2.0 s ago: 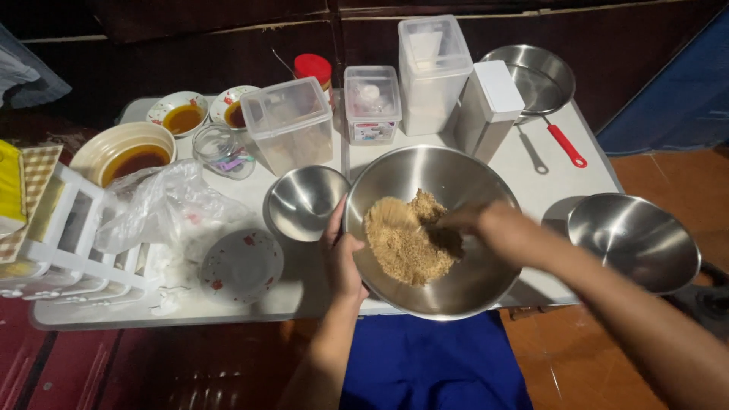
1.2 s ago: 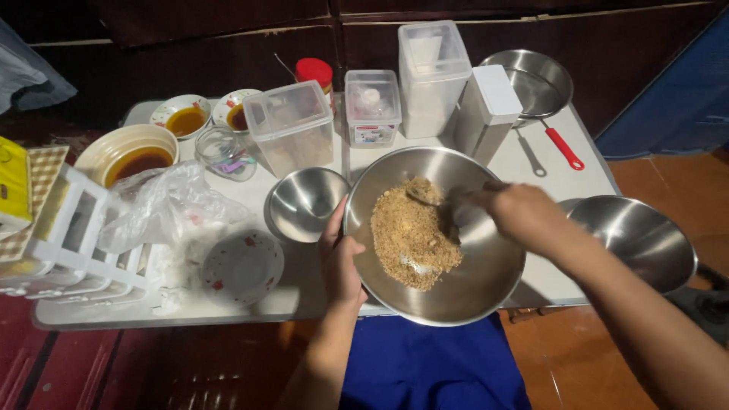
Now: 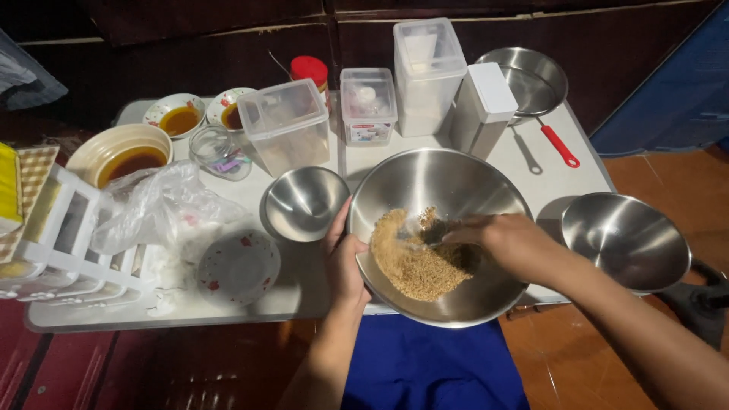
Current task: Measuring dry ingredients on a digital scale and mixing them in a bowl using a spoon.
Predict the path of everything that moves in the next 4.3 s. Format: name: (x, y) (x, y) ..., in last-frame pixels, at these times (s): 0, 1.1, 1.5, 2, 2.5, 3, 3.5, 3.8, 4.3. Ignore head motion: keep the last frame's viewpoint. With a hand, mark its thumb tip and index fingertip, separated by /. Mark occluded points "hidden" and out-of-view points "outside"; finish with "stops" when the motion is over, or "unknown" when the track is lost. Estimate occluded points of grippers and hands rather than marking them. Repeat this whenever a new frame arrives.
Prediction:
large steel mixing bowl with brown sugar: (441, 237) (425, 252) (424, 253) (422, 245) (429, 269) (454, 237) (512, 229) (526, 208) (554, 207)
metal spoon: (431, 236) (440, 202) (446, 209) (454, 199) (456, 205) (509, 193) (531, 232) (585, 263) (712, 234)
left hand: (366, 247)/(349, 196) (354, 248)/(343, 202) (354, 249)/(343, 200) (343, 250)/(341, 204) (351, 254)/(342, 204) (352, 252)/(340, 204) (376, 249)/(360, 201) (422, 231)/(403, 195) (430, 234)/(411, 199)
right hand: (483, 238)/(453, 236) (518, 197)/(477, 193) (520, 202)/(477, 200) (514, 214)/(485, 199) (520, 210)/(484, 204) (554, 228)/(538, 204) (552, 269)/(547, 249) (586, 285)/(590, 265) (666, 274)/(706, 260)

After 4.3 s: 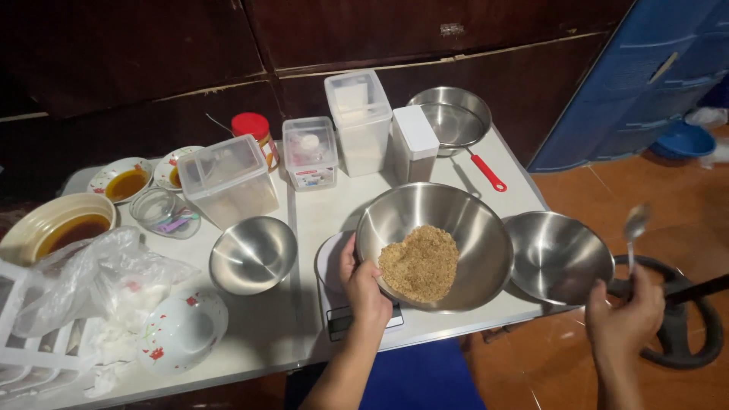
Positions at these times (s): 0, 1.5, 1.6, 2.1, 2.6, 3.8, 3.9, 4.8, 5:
large steel mixing bowl with brown sugar: (434, 247) (514, 238) stops
metal spoon: (632, 241) hidden hidden (511, 217) (543, 246) (550, 262) (548, 260) (541, 256) (535, 250)
medium empty steel bowl: (558, 257) (626, 257) (594, 245) (424, 264) (356, 246) (389, 251) (387, 249) (346, 249) (345, 247)
left hand: (376, 271)/(357, 237) (459, 239)/(431, 220) (450, 256)/(439, 233) (401, 299)/(384, 259) (345, 286)/(332, 257) (369, 290)/(357, 261) (368, 288)/(353, 259) (327, 281)/(325, 262) (331, 280)/(326, 272)
right hand: (602, 283)/(632, 266) (680, 299)/(702, 300) (657, 278)/(678, 281) (488, 277)/(510, 238) (540, 291)/(549, 260) (559, 304)/(563, 278) (557, 305)/(562, 278) (559, 302)/(559, 273) (555, 300)/(553, 266)

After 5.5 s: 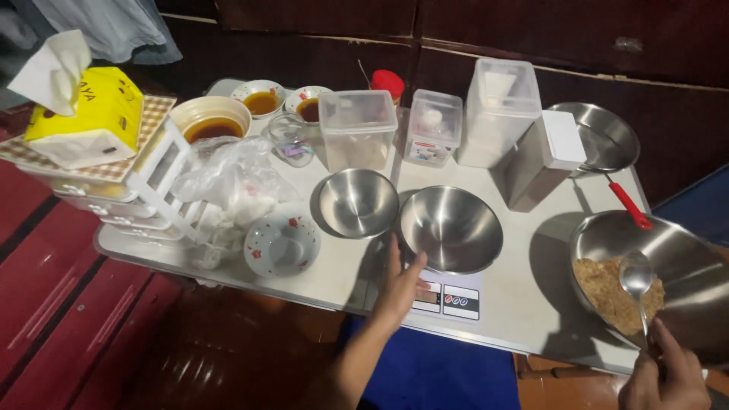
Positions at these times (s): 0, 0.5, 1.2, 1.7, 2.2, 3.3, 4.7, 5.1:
metal spoon: (640, 296) (441, 286) (288, 139) (276, 126) (288, 130) (287, 139) stops
left hand: (423, 255)/(390, 236) (437, 328)/(448, 306) (277, 193)/(292, 196) (254, 153)/(255, 158) (267, 138)/(272, 143) (415, 244)/(405, 226) (411, 230)/(397, 219) (412, 230)/(398, 218)
right hand: (648, 352)/(651, 325) (435, 310)/(444, 279) (493, 328)/(503, 308) unknown

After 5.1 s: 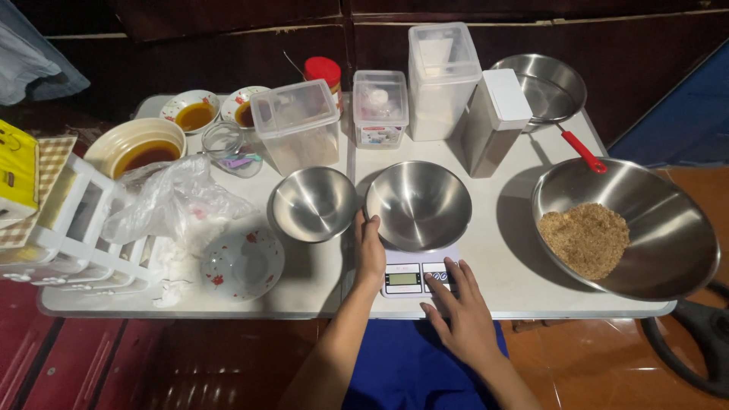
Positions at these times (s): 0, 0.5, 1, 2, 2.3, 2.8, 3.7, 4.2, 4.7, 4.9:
tall clear flour container with hinged lid: (442, 82) (442, 82) (442, 82) (442, 82) (442, 82) (442, 82) (442, 82) (438, 83) (445, 64) (453, 30)
left hand: (372, 218)/(359, 207) (372, 234)/(363, 223) (364, 286)/(356, 262) (378, 309)/(375, 292) (377, 310)/(376, 292) (377, 310)/(374, 292) (378, 316)/(372, 294) (374, 315)/(372, 298) (375, 315)/(373, 298) (380, 319)/(374, 300)
right hand: (426, 305)/(427, 276) (428, 304)/(428, 275) (426, 302)/(428, 276) (426, 302)/(428, 275) (424, 300)/(426, 275) (425, 299)/(426, 276) (450, 151)/(470, 117) (408, 82)/(454, 30) (419, 56)/(466, 16) (429, 26)/outside

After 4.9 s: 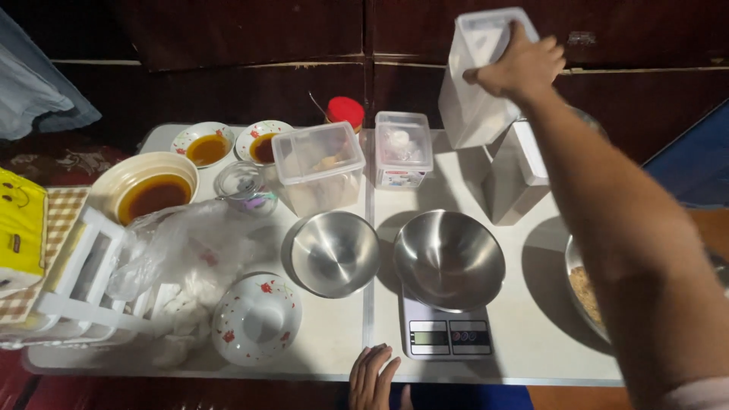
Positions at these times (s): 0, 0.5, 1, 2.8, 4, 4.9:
tall clear flour container with hinged lid: (484, 80) (460, 152) (396, 342) outside (385, 292) (378, 309)
left hand: (406, 382)/(401, 362) (423, 357)/(371, 289) (320, 367)/(341, 396) unknown
right hand: (463, 77)/(517, 24) (526, 152)/(510, 49) outside/(446, 299) outside/(487, 349) (557, 251)/(487, 234) (519, 239)/(512, 228)

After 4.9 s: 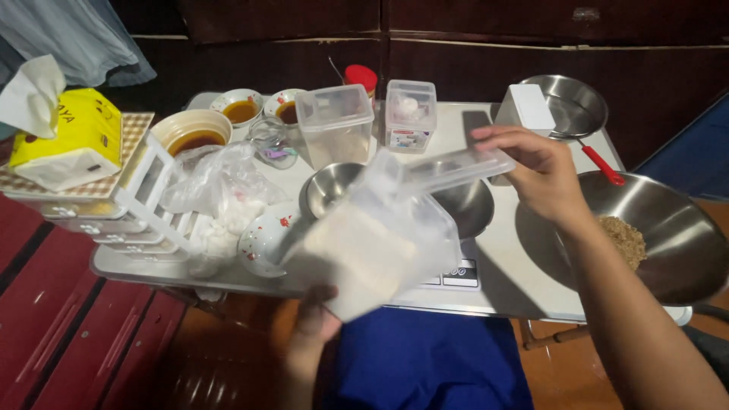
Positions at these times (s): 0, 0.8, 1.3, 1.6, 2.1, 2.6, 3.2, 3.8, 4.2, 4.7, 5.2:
tall clear flour container with hinged lid: (374, 239) (367, 185) (370, 187) (370, 183) (362, 196) (344, 266) (361, 210) (373, 182) (377, 190) (381, 188) (385, 183)
left hand: (332, 291)/(329, 261) (347, 218)/(332, 197) (351, 210)/(333, 188) (353, 212)/(336, 187) (324, 235)/(326, 216) (313, 289)/(305, 271) (322, 260)/(317, 229) (357, 212)/(335, 186) (366, 217)/(336, 183) (368, 217)/(343, 181) (374, 208)/(337, 162)
right hand: (485, 158)/(478, 147) (475, 167)/(461, 147) (478, 169)/(466, 149) (477, 169)/(467, 150) (459, 169)/(462, 141) (423, 166)/(420, 152) (456, 187)/(452, 182) (447, 206)/(451, 197) (451, 218)/(454, 212) stops

